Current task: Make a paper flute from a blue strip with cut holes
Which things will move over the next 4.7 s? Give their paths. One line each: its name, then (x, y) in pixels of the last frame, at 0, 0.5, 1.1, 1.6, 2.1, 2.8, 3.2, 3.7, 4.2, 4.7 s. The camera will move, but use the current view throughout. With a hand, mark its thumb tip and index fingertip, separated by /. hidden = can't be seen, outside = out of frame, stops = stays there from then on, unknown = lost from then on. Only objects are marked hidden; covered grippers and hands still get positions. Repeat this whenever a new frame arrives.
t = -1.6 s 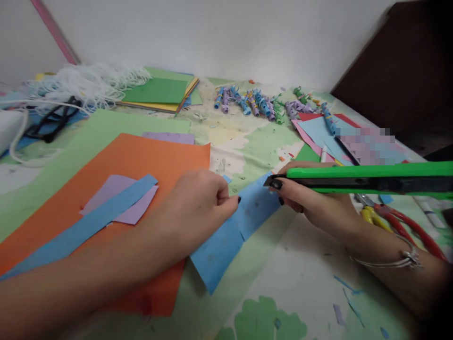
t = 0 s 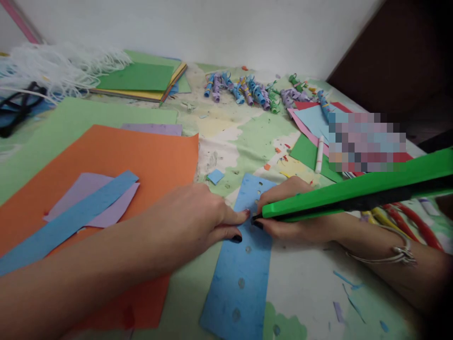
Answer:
blue paper strip with holes: (245, 248) (245, 249) (245, 249) (243, 248) (246, 256) (257, 253) stops
green utility knife: (357, 190) (355, 203) (357, 194) (360, 216) (355, 203) (345, 197) (347, 202) (347, 199) (347, 199) (351, 198)
left hand: (239, 233)/(238, 231) (240, 232)/(236, 231) (238, 233)/(236, 232) (240, 208)/(246, 208) (232, 190)/(237, 183) (238, 210)/(233, 181) (238, 212)/(237, 176) (236, 212)/(242, 183) (237, 213)/(242, 186) (240, 216)/(245, 193)
right hand: (261, 219)/(266, 226) (260, 222)/(266, 230) (261, 221)/(265, 227) (260, 226)/(266, 233) (252, 234)/(258, 238) (255, 230)/(260, 238) (252, 231)/(256, 235) (254, 231)/(255, 233) (253, 231)/(256, 235) (255, 227)/(259, 231)

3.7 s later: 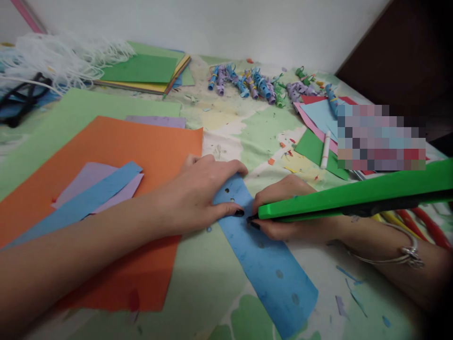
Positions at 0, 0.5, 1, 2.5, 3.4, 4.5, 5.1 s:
blue paper strip with holes: (260, 248) (259, 249) (260, 249) (259, 251) (247, 246) hidden hidden
green utility knife: (354, 195) (354, 194) (358, 193) (354, 196) (279, 223) hidden hidden
left hand: (239, 205)/(245, 177) (240, 206)/(245, 180) (243, 209)/(248, 187) (241, 209)/(248, 189) (226, 180)/(211, 117) unknown
right hand: (256, 224)/(258, 227) (256, 224)/(259, 228) (258, 221)/(262, 225) (256, 223)/(261, 227) (269, 180)/(243, 165) unknown

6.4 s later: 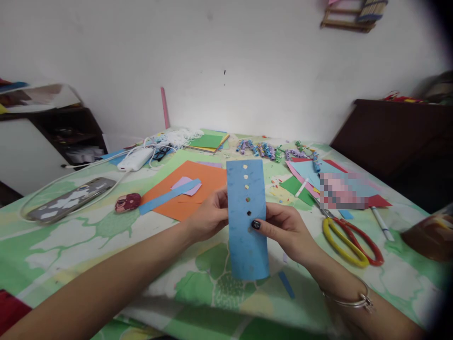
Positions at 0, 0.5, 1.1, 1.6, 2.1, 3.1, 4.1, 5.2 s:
blue paper strip with holes: (248, 217) (250, 212) (249, 211) (249, 212) (248, 213) (245, 215) (237, 216) (241, 246)
green utility knife: (264, 241) (264, 241) (264, 241) (264, 241) (264, 241) (264, 241) (264, 241) (291, 195)
left hand: (250, 213)/(253, 202) (231, 192)/(246, 204) (249, 212)/(253, 204) (247, 215)/(253, 209) (248, 212)/(252, 204) (244, 212)/(247, 208) (241, 210)/(242, 210) (230, 250)/(226, 242)
right hand: (254, 224)/(244, 215) (254, 217)/(249, 212) (251, 218)/(246, 216) (251, 220)/(247, 219) (250, 219)/(246, 219) (250, 221)/(244, 221) (263, 216)/(245, 209) (271, 205)/(284, 194)

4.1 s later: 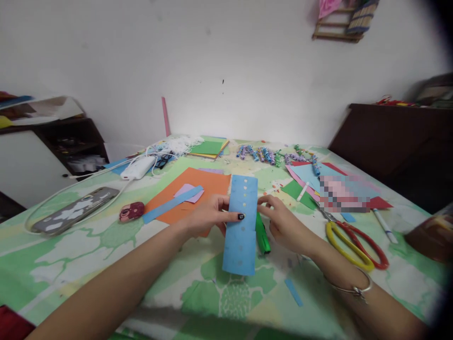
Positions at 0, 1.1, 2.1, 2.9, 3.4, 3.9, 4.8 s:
blue paper strip with holes: (241, 223) (247, 253) (246, 256) (248, 267) (244, 262) stops
green utility knife: (262, 233) (293, 200) (300, 235) (299, 249) (299, 249) stops
left hand: (245, 217)/(246, 216) (236, 258)/(232, 250) (257, 312)/(254, 284) (263, 331)/(253, 289) (263, 315)/(255, 282) (260, 314)/(254, 279) (251, 318)/(254, 280)
right hand: (267, 222)/(249, 216) (274, 211)/(286, 200) (268, 239)/(265, 227) (252, 256)/(253, 254) (252, 257)/(252, 260) (254, 259)/(251, 262) (253, 260)/(249, 260)

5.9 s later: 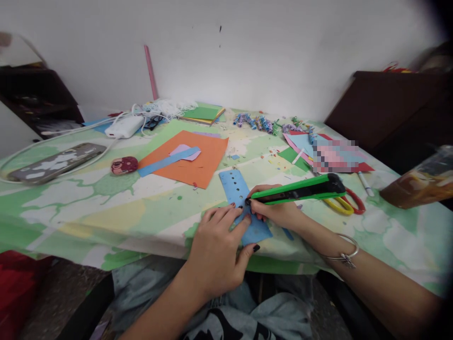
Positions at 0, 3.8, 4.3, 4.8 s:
smartphone in gray patterned case: (58, 162) (59, 167) (65, 167) (65, 169)
left hand: (252, 245)/(253, 221) (45, 163)/(54, 164) (51, 174)/(54, 164) (61, 165)/(62, 158)

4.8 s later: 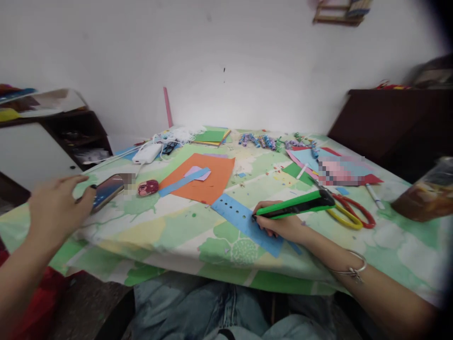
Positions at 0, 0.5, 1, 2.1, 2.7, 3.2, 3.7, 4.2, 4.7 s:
blue paper strip with holes: (246, 222) (254, 226) (252, 227) (252, 228) (253, 228) (252, 225) (250, 225) (243, 233) (243, 234)
left hand: (106, 190)/(105, 184) (244, 235)/(251, 202) (241, 226)/(246, 212) (240, 226)/(245, 212) (239, 226)/(245, 213) (242, 224)/(238, 212) (241, 232)/(237, 214) (243, 236)/(247, 222) (243, 236)/(249, 222)

